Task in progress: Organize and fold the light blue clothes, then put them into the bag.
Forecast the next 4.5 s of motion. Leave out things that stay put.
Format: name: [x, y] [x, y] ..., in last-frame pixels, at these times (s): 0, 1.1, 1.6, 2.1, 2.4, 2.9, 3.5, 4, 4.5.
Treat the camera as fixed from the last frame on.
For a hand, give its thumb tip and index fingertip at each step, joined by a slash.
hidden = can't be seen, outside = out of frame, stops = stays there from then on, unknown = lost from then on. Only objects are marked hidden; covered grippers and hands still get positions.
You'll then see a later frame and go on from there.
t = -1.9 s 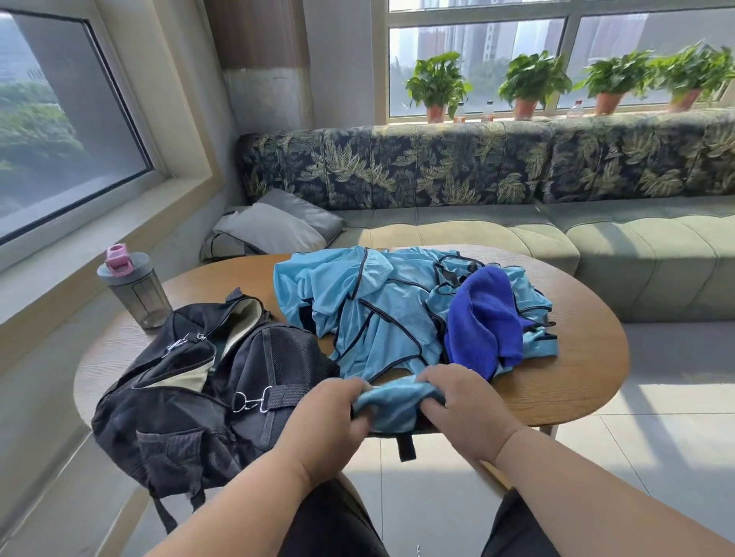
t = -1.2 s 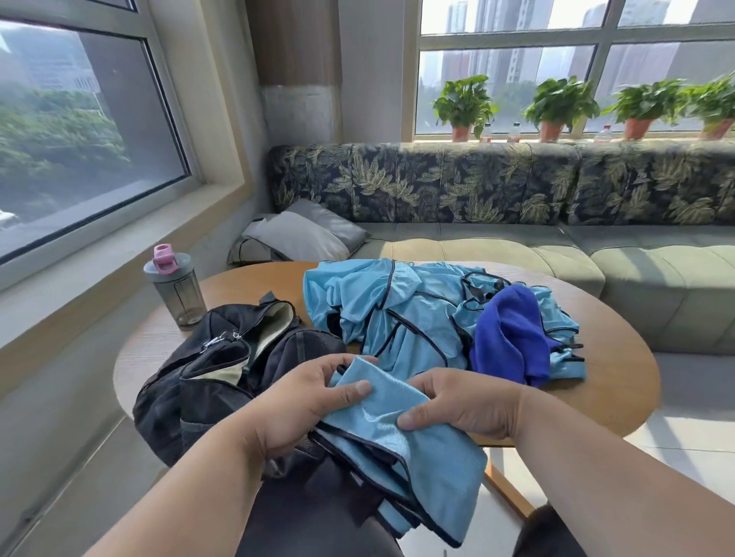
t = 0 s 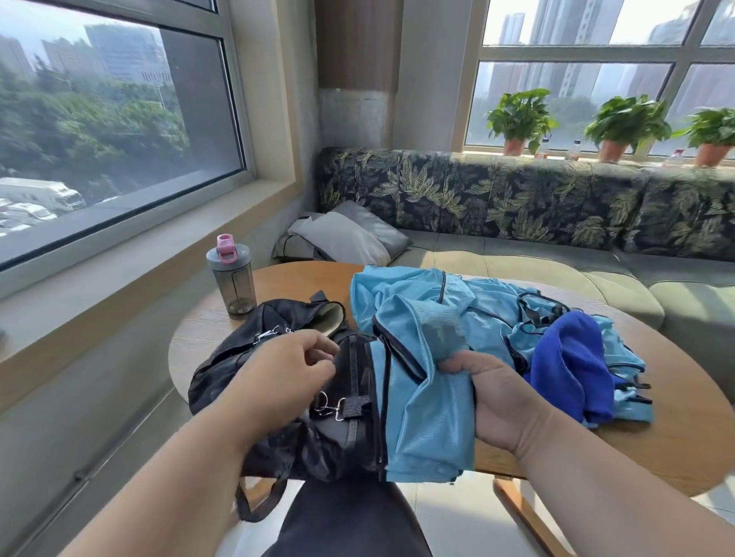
folded light blue vest with black trim: [423, 390] [450, 370] [451, 379] [450, 371] [424, 355] [360, 329] [337, 359] [338, 371] [355, 372]
black duffel bag: [293, 402] [319, 404] [334, 401] [339, 399] [330, 406] [334, 408] [341, 394] [342, 394] [360, 388]
left hand: [330, 360]/[342, 355] [361, 372]/[352, 385] [369, 306]/[378, 308] [349, 352]/[378, 342] [328, 365]/[325, 369] [285, 358]/[275, 366] [278, 341]/[269, 356] [276, 355]/[263, 368] [292, 367]/[275, 381]
right hand: [433, 370]/[405, 359] [470, 345]/[429, 331] [468, 349]/[428, 344] [471, 346]/[429, 335] [434, 325]/[398, 321] [365, 304]/[334, 303] [359, 349]/[357, 356] [376, 384]/[374, 399] [396, 361]/[403, 363]

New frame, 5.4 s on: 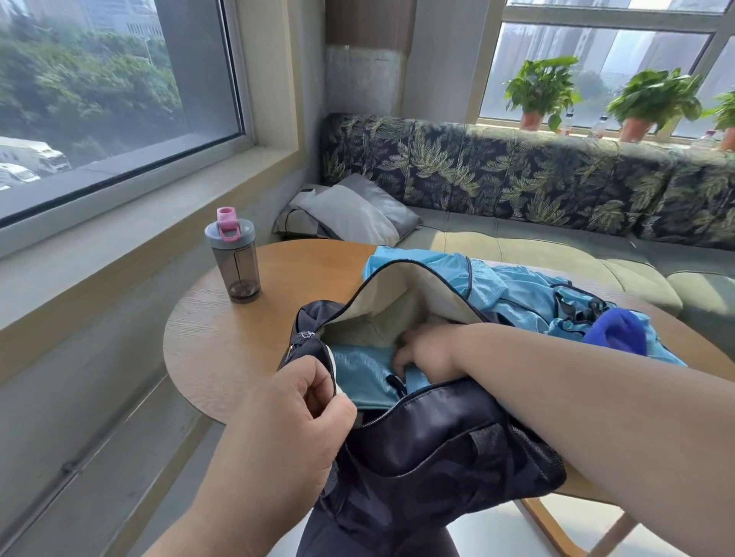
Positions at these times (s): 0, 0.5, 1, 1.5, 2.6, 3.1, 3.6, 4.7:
folded light blue vest with black trim: [371, 376] [370, 376] [379, 374] [387, 376] [390, 375] [394, 375] hidden hidden
black duffel bag: [425, 419] [426, 417] [430, 411] [441, 409] [445, 412] [454, 415] [433, 405] [345, 367]
left hand: [341, 393]/[321, 408] [344, 392]/[323, 404] [344, 387]/[327, 399] [364, 387]/[346, 400] [382, 388]/[362, 402] [386, 378]/[368, 404] [303, 340]/[297, 350] [234, 314]/[227, 294]
right hand: [426, 369]/[400, 379] [425, 382]/[403, 385] [444, 364]/[429, 331] [444, 366]/[451, 365] [444, 379]/[420, 340] [448, 394]/[427, 369] [484, 333]/[472, 351] [398, 343]/[408, 355]

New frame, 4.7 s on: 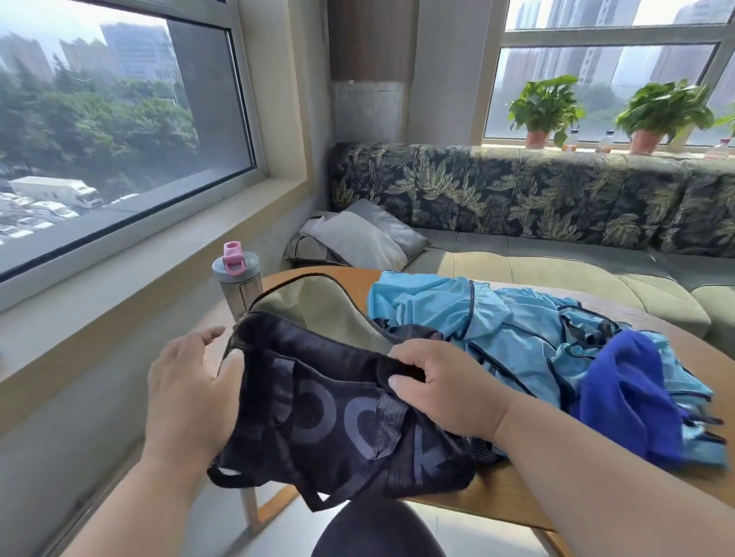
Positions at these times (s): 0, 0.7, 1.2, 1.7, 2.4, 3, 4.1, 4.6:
folded light blue vest with black trim: hidden [321, 385] hidden hidden hidden hidden [334, 372] [334, 372]
black duffel bag: [339, 402] [346, 436] [365, 426] [375, 422] [378, 432] [375, 437] [316, 411] [316, 411]
light blue vest with black trim: [436, 308] [436, 308] [436, 308] [436, 308] [436, 308] [436, 308] [436, 308] [498, 328]
left hand: [232, 351]/[227, 330] [311, 441]/[317, 435] [341, 379]/[342, 394] [346, 380]/[343, 383] [360, 400]/[362, 413] [347, 368]/[334, 372] [479, 363]/[485, 343] [501, 326]/[531, 297]
right hand: [392, 377]/[402, 389] [415, 423]/[412, 423] [438, 419]/[443, 415] [426, 423]/[428, 420] [424, 430]/[415, 421] [435, 431]/[421, 410] [499, 423]/[478, 420] [519, 408]/[529, 389]

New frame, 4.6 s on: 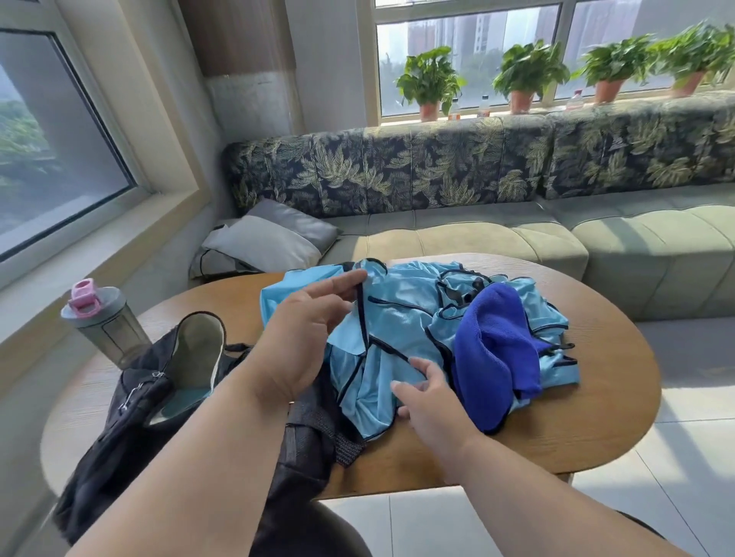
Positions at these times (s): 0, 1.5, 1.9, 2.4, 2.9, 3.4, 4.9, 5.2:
light blue vest with black trim: [345, 316] [356, 322] [399, 405] [441, 437] [370, 446] [334, 432] [335, 438] [380, 462]
left hand: [344, 313]/[367, 280] [246, 311]/[253, 272] [375, 479]/[419, 396] [338, 370]/[362, 378] [251, 270]/[326, 266] [148, 265]/[249, 259] [235, 401]/[262, 396] [326, 489]/[375, 462]
right hand: [394, 383]/[405, 361] [550, 201]/[523, 239] [429, 319]/[476, 370] [522, 343]/[553, 381] [437, 396]/[427, 356] [364, 417]/[362, 422] [434, 413]/[464, 418] [438, 378]/[425, 395]

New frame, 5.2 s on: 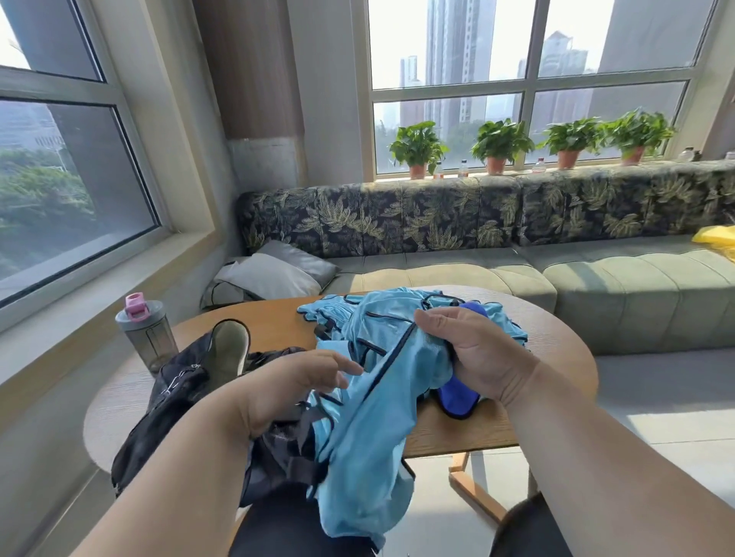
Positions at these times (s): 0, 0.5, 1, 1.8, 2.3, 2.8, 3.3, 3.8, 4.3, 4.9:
light blue vest with black trim: [373, 419] [405, 437] [371, 422] [329, 417] [333, 421] [368, 436] [381, 450] [377, 446] [379, 445] [382, 439]
left hand: [338, 406]/[370, 396] [405, 356]/[410, 368] [339, 299]/[372, 304] [231, 278]/[249, 266] [234, 284]/[252, 274] [274, 339]/[286, 343] [361, 363]/[379, 371] [355, 360]/[371, 371] [373, 362]/[380, 392] [376, 362]/[368, 368]
right hand: [408, 316]/[403, 346] [398, 306]/[417, 345] [417, 332]/[417, 351] [392, 387]/[393, 404] [379, 412]/[380, 421] [432, 326]/[419, 331] [384, 353]/[381, 364] [377, 358]/[365, 379] [392, 369]/[384, 359] [403, 337]/[391, 338]

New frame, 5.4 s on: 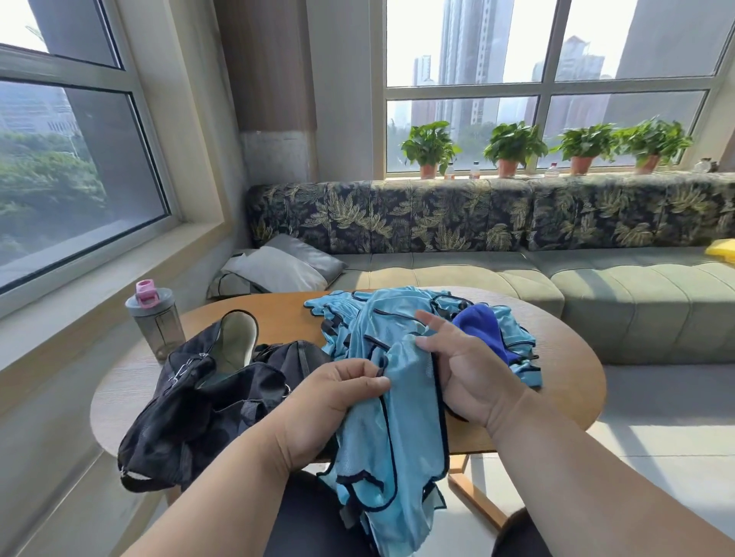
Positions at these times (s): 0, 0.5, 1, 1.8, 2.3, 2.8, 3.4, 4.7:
light blue vest with black trim: [396, 436] [397, 454] [385, 405] [390, 405] [403, 416] [395, 411] [393, 412] [380, 411]
left hand: [395, 386]/[381, 390] [293, 339]/[314, 317] [246, 281]/[246, 254] [353, 301]/[357, 259] [378, 332]/[382, 304] [365, 310]/[356, 328] [385, 317]/[384, 323] [359, 299]/[373, 305]
right hand: [416, 341]/[411, 318] [483, 312]/[464, 285] [519, 258]/[515, 238] [398, 306]/[398, 305] [397, 312]/[393, 307] [397, 302]/[398, 303] [438, 304]/[423, 268] [412, 306]/[411, 304]

